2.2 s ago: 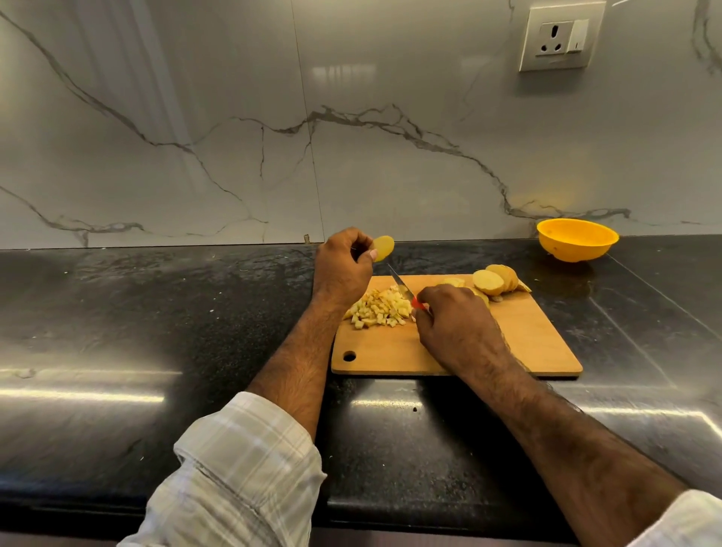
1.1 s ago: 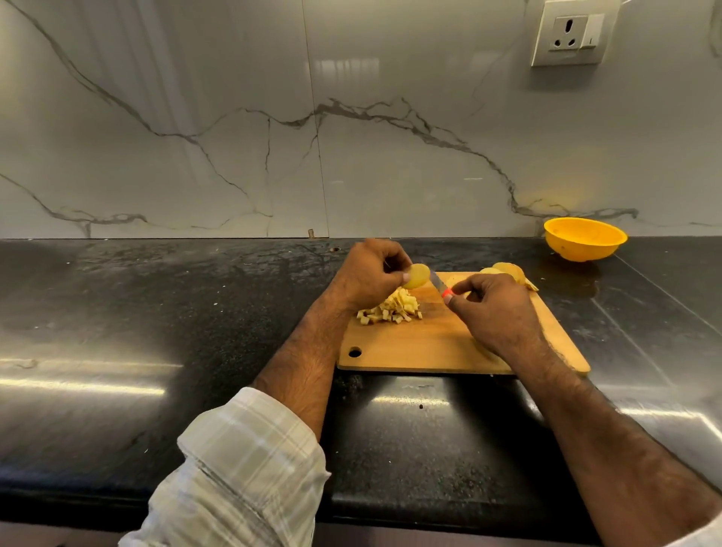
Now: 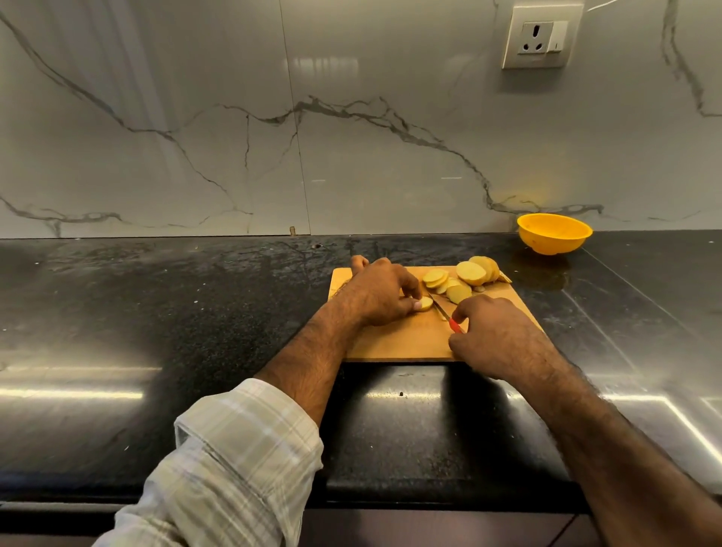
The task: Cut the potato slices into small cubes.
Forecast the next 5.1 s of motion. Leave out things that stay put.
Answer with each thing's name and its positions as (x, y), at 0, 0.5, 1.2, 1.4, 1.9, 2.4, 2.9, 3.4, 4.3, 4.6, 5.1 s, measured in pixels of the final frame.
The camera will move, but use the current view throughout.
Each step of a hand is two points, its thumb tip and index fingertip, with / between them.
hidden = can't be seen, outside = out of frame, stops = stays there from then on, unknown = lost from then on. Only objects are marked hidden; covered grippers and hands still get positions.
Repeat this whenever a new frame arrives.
small red-handled knife: (452, 323) (447, 322) (441, 323) (436, 323) (436, 324) (432, 323) (430, 320) (426, 321) (417, 325) (448, 304) (462, 307)
left hand: (423, 299)/(419, 295) (425, 302)/(428, 296) (424, 302)/(426, 299) (423, 303)/(426, 300) (421, 303)/(422, 301) (416, 305)/(417, 303) (414, 304)/(414, 301) (406, 305)/(408, 301) (402, 305)/(398, 305) (407, 302)/(406, 298) (432, 295)/(411, 289)
right hand: (450, 338)/(452, 315) (444, 333)/(443, 311) (438, 334)/(439, 311) (433, 333)/(433, 311) (431, 333)/(431, 313) (428, 332)/(429, 313) (425, 330)/(426, 312) (422, 332)/(423, 316) (411, 334)/(414, 312) (447, 308)/(440, 288) (463, 311)/(455, 294)

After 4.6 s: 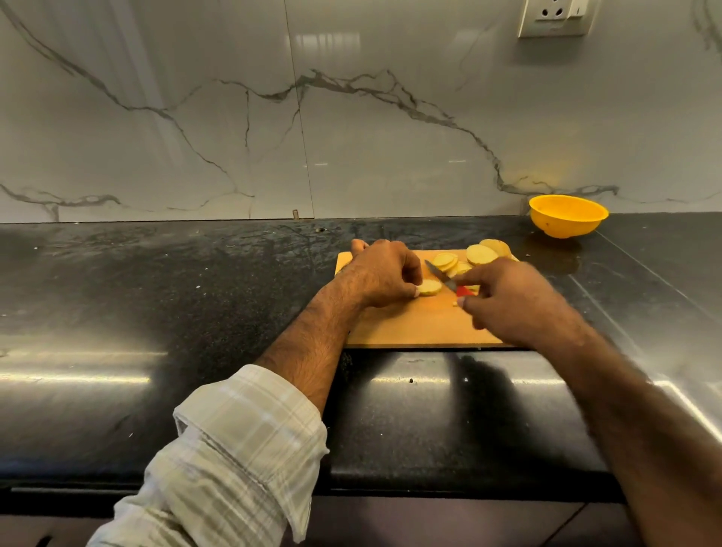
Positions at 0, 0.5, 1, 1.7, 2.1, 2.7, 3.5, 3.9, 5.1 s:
small red-handled knife: (459, 289) (474, 292) (467, 300) (453, 304) (449, 311) (434, 294) (435, 294) (440, 305) (440, 319)
left hand: (416, 287)/(415, 283) (442, 280)/(420, 274) (416, 286)/(414, 272) (429, 291)/(423, 285) (426, 293)/(426, 285) (413, 293)/(420, 287) stops
right hand: (459, 293)/(451, 273) (475, 296)/(466, 278) (469, 304)/(459, 287) (453, 307)/(447, 289) (448, 322)/(443, 302) (438, 308)/(434, 293) (433, 302)/(431, 287) (441, 318)/(436, 296) (440, 330)/(437, 308)

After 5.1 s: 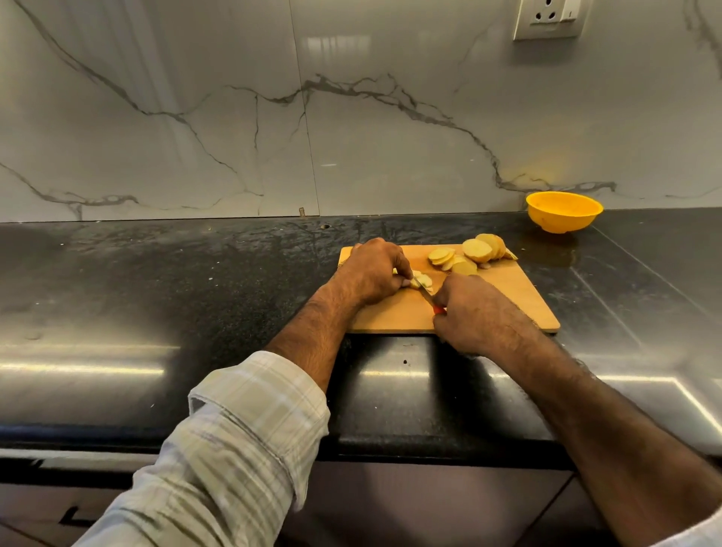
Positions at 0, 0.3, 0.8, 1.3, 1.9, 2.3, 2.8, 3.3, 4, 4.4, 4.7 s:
small red-handled knife: (434, 307) (435, 297) (421, 290) (453, 294) (422, 283) (424, 279) (449, 279) (428, 283) (439, 291) (446, 311) (416, 291)
round potato slice: (420, 281) (418, 281) (415, 279) (420, 280) (404, 277) hidden hidden hidden hidden hidden hidden
left hand: (408, 282)/(410, 279) (408, 284)/(405, 279) (407, 281)/(408, 281) (407, 277)/(406, 275) (392, 248)/(393, 246) (380, 268)/(412, 260) (366, 265)/(393, 256) (373, 254)/(391, 245) (383, 253)/(394, 247) (388, 255)/(398, 248) (378, 248)/(388, 244)
right hand: (434, 316)/(432, 297) (435, 306)/(432, 291) (419, 298)/(419, 284) (455, 303)/(452, 290) (419, 287)/(420, 266) (423, 287)/(428, 267) (447, 286)/(454, 278) (424, 292)/(433, 282) (436, 300)/(444, 291) (442, 321)/(454, 316) (411, 298)/(422, 291)

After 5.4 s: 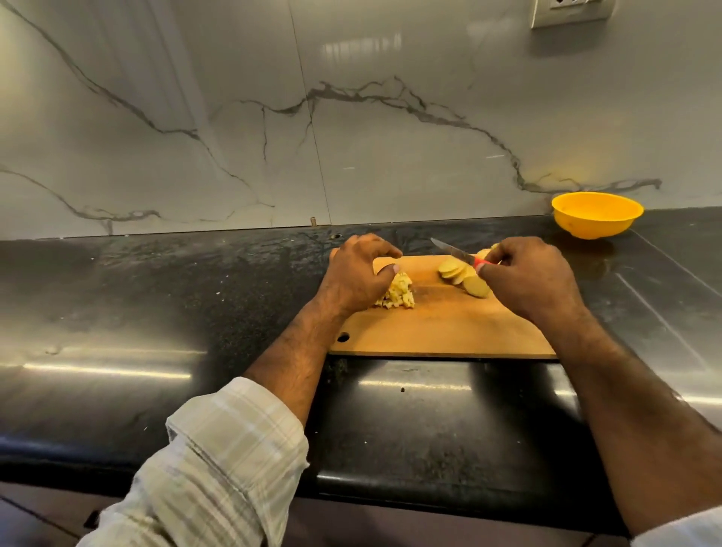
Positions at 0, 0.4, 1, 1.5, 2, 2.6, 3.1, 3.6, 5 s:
small red-handled knife: (475, 262) (496, 241) (459, 285) (465, 293) (456, 295) (450, 302) (447, 298) (446, 304) (442, 303)
round potato slice: (449, 266) (450, 264) (415, 247) (431, 284) stops
left hand: (395, 264)/(397, 255) (453, 277)/(453, 255) (414, 263)/(414, 230) (438, 295)/(431, 272) (436, 286)/(432, 277) (438, 288)/(437, 285) (434, 286)/(435, 284) (432, 289)/(433, 285) (424, 287)/(422, 287)
right hand: (481, 263)/(486, 269) (504, 239)/(513, 250) (464, 281)/(485, 282) (461, 301)/(473, 293) (455, 305)/(452, 283) (448, 316)/(444, 293) (446, 310)/(445, 292) (440, 316)/(439, 293) (439, 313)/(435, 292)

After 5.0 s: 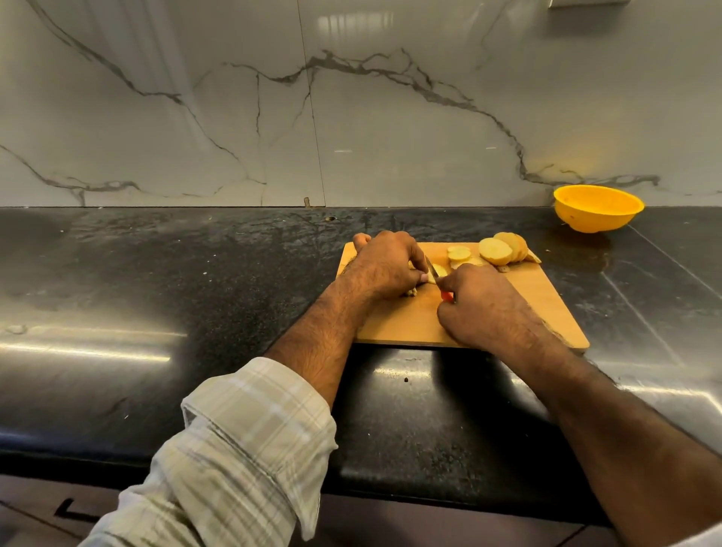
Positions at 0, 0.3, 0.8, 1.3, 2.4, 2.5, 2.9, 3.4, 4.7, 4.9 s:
small red-handled knife: (444, 292) (444, 295) (441, 291) (454, 280) (460, 283) (455, 285) (444, 285) (466, 282) (431, 279) (443, 300)
right hand: (442, 302)/(437, 280) (443, 306)/(439, 281) (441, 300)/(433, 275) (456, 291)/(446, 267) (458, 292)/(453, 261) (451, 295)/(448, 265) (439, 295)/(436, 274) (469, 295)/(455, 270) (428, 289)/(429, 273) (441, 313)/(437, 289)

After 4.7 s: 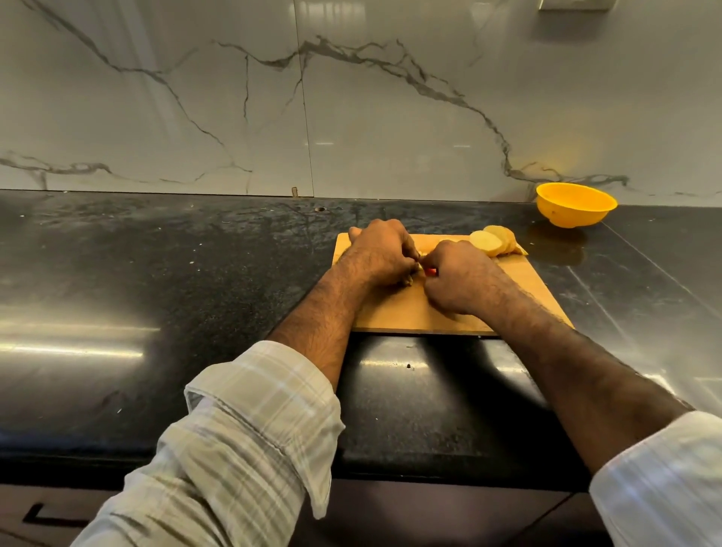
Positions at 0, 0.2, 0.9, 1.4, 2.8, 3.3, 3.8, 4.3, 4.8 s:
small red-handled knife: (428, 270) (440, 290) (433, 288) (436, 275) (441, 266) (489, 247) (500, 246) (471, 276) (460, 283)
round potato slice: (451, 244) (451, 244) (451, 244) (451, 244) (451, 244) (451, 244) (459, 241) (437, 246) (432, 263)
left hand: (416, 262)/(414, 263) (417, 263)/(414, 265) (411, 259)/(408, 265) (385, 237)/(377, 239) (406, 227)/(397, 228) (414, 233)/(410, 220) (461, 235)/(453, 237) (431, 229)/(438, 230) (441, 262)/(434, 255)
right hand: (425, 279)/(425, 263) (439, 302)/(432, 279) (432, 299)/(427, 275) (436, 281)/(432, 259) (440, 266)/(438, 245) (481, 248)/(490, 231) (501, 253)/(504, 240) (472, 280)/(473, 266) (456, 290)/(460, 268)

